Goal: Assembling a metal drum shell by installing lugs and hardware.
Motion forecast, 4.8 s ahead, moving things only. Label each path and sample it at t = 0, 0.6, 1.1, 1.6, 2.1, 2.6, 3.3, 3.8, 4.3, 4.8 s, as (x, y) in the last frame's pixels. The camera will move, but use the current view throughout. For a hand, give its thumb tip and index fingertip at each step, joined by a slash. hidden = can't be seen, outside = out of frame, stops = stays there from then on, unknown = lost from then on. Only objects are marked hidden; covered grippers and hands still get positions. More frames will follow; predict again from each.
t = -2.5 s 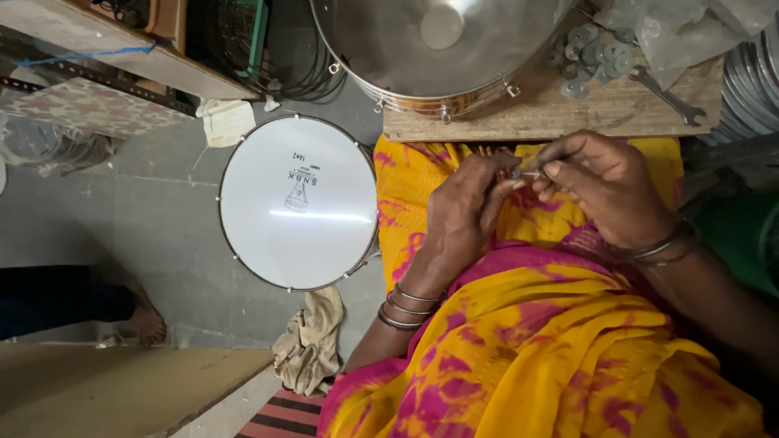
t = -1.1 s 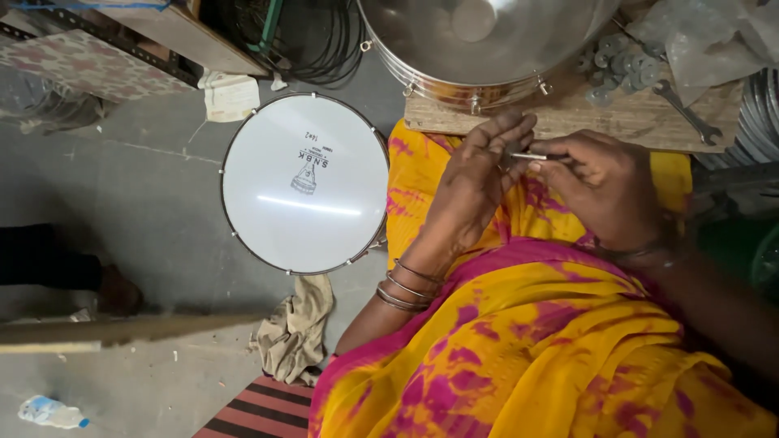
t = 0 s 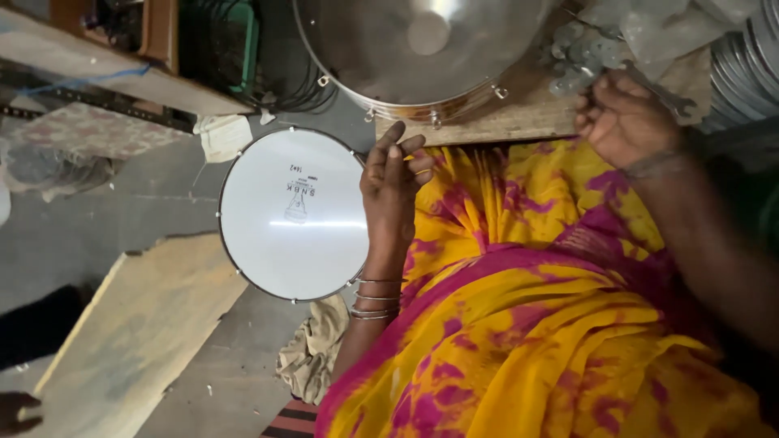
left hand: (394, 147)/(402, 126) (417, 84)/(418, 64) (507, 39)/(510, 30) (523, 55)/(528, 64) (524, 60)/(527, 62) (526, 62)/(522, 65) (527, 58)/(520, 57) (522, 67)/(520, 70) (527, 67)/(520, 74) (531, 70)/(526, 72)
right hand: (603, 81)/(602, 83) (558, 52)/(558, 51) (544, 64)/(545, 64) (544, 70)/(545, 72) (550, 70)/(552, 72) (552, 68)/(554, 69) (552, 73)/(556, 75) (553, 78)/(552, 77) (551, 79)/(548, 77) (554, 72)/(547, 74)

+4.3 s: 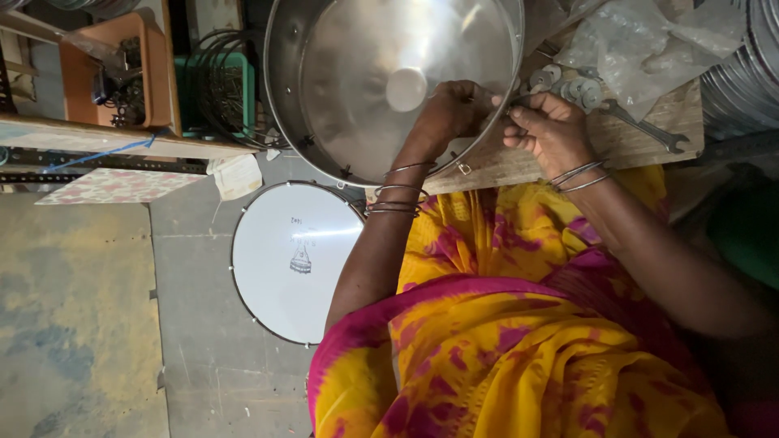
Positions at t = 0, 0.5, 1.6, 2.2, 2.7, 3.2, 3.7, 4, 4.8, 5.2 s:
shiny steel drum shell: (394, 78) (394, 78) (398, 84) (396, 98) (405, 96) (410, 90) (415, 91) stops
silver eye-bolt lug: (511, 106) (511, 106) (514, 110) (527, 100) (531, 99) (529, 91) (535, 92) (538, 92) hidden hidden
left hand: (492, 101)/(488, 106) (497, 104)/(494, 103) (515, 116)/(503, 110) (526, 124)/(506, 106) (533, 129)/(514, 104) (527, 115)/(515, 90) (537, 106)/(525, 86) (535, 112)/(529, 86) (539, 100)/(532, 82) (532, 107)/(522, 83)
right hand: (518, 111)/(515, 109) (520, 103)/(514, 105) (518, 101)/(515, 111) (531, 106)/(527, 115) (536, 90)/(535, 106) (536, 101)/(535, 113) (545, 91)/(542, 109) (540, 84)/(539, 101) (558, 68)/(546, 85) (544, 83)/(542, 92)

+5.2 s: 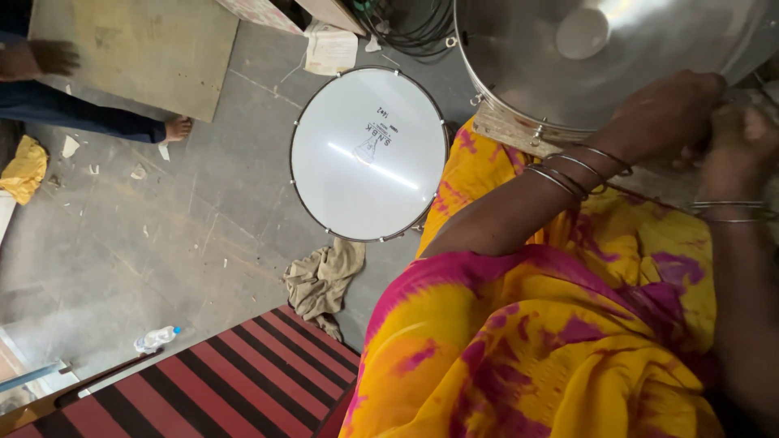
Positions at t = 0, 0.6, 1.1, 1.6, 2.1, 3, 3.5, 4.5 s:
shiny steel drum shell: (607, 49) (607, 48) (608, 48) (604, 49) (599, 48) (589, 49) (573, 43) (583, 6)
silver eye-bolt lug: hidden hidden hidden (707, 115) (701, 109) (690, 111) (675, 115) (645, 114)
left hand: (702, 132)/(708, 103) (697, 142)/(705, 106) (702, 128)/(707, 99) (691, 131)/(700, 103) (693, 118)/(695, 97) (680, 129)/(685, 99) (667, 113)/(666, 100) (653, 103)/(653, 98)
right hand: (723, 117)/(711, 127) (717, 109)/(709, 109) (717, 113)/(711, 114) (701, 123)/(717, 114) (716, 123)/(711, 125) (690, 113)/(705, 103) (676, 122)/(686, 115) (661, 112)/(640, 121)

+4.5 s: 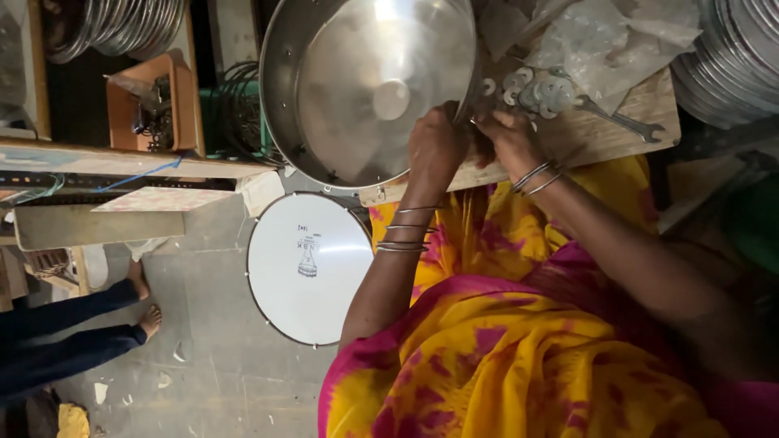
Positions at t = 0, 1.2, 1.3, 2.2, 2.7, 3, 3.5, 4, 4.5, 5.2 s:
shiny steel drum shell: (370, 85) (371, 89) (369, 92) (371, 92) (366, 95) (368, 93) (381, 94) (407, 102) (432, 99) (440, 104)
silver eye-bolt lug: (472, 120) (477, 124) (477, 129) (479, 130) (472, 132) (473, 135) (425, 166) (379, 197) (393, 203) (398, 208)
left hand: (465, 116)/(465, 111) (465, 124)/(470, 116) (464, 124)/(470, 116) (465, 128)/(471, 120) (460, 131)/(469, 119) (463, 138)/(470, 123) (394, 191)/(409, 171) (369, 206)/(371, 198) (390, 209)/(390, 203) (397, 211)/(397, 206)
right hand: (481, 114)/(473, 126) (484, 115)/(481, 126) (484, 119)/(480, 126) (485, 123)/(482, 133) (481, 126)/(480, 137) (475, 129)/(477, 150) (448, 170)/(440, 155) (409, 189)/(419, 187) (395, 180)/(408, 182) (402, 189)/(413, 193)

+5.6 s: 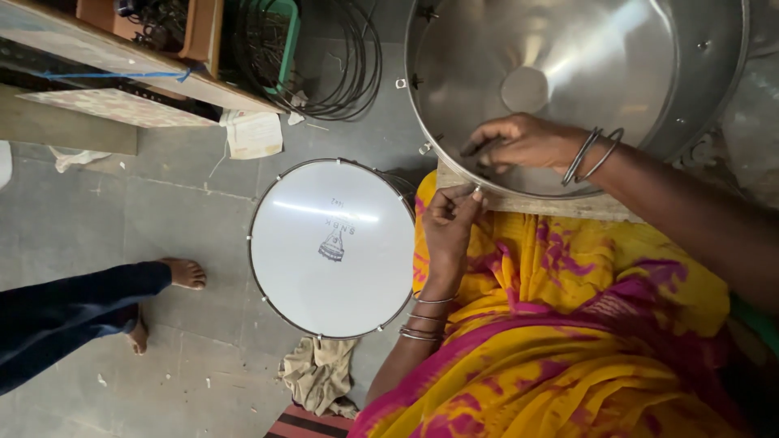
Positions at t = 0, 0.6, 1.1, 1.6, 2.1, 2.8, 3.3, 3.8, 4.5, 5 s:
shiny steel drum shell: (570, 88) (573, 88) (572, 88) (573, 94) (565, 95) (573, 96) (574, 98) (569, 93) (552, 87) (553, 91)
silver eye-bolt lug: (478, 190) (480, 191) (481, 191) (483, 194) (490, 193) (489, 193) (489, 193) (497, 198) (485, 195) (483, 192)
small dark metal nut: (483, 165) (486, 170) (483, 165) (487, 174) (497, 173) (494, 169) hidden hidden hidden (503, 108)
left hand: (476, 195)/(472, 190) (478, 197)/(473, 189) (478, 196)/(470, 188) (482, 198)/(474, 189) (488, 198)/(478, 188) (487, 198)/(477, 188) (487, 198)/(478, 188) (498, 201)/(490, 197) (483, 198)/(477, 195) (483, 197)/(479, 190)
right hand: (482, 165)/(475, 163) (483, 165)/(480, 166) (486, 165)/(478, 164) (490, 170)/(486, 172) (500, 166)/(495, 168) (508, 163)/(498, 169) (504, 144)/(491, 140) (550, 83)/(528, 77) (523, 83)/(514, 74) (504, 124)/(504, 109)

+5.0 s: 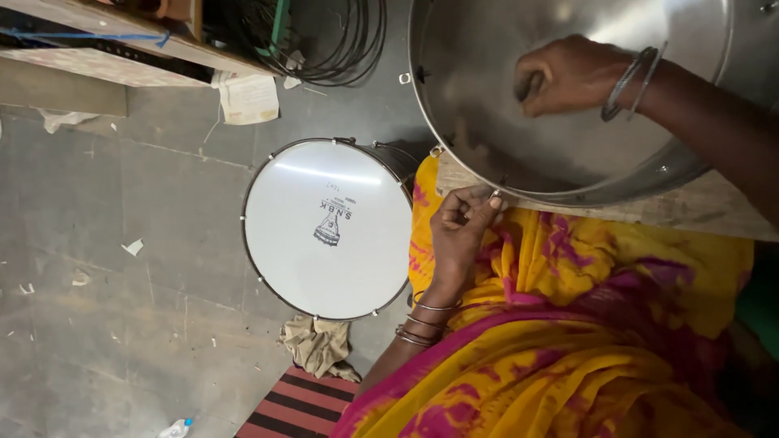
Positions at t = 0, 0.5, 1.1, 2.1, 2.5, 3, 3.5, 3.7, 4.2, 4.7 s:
shiny steel drum shell: (587, 83) (577, 86) (576, 97) (571, 102) (569, 105) (568, 101) (577, 96) (583, 98) (596, 100) (593, 104)
silver eye-bolt lug: (497, 196) (498, 204) (493, 211) (493, 219) (492, 219) (489, 216) (487, 209) stops
small dark metal nut: (523, 95) (508, 168) (500, 186) (505, 182) (502, 190) (494, 191) (486, 189) stops
left hand: (496, 202)/(491, 192) (499, 207)/(488, 200) (492, 212)/(480, 207) (491, 219)/(480, 212) (489, 219)/(479, 211) stops
right hand: (524, 116)/(524, 95) (513, 175)/(501, 166) (505, 191)/(487, 177) (512, 183)/(496, 182) (507, 193)/(488, 183) (491, 188)/(501, 194) (486, 184)/(488, 187) (493, 187)/(492, 189) (492, 185)/(488, 182) (486, 176)/(503, 188)

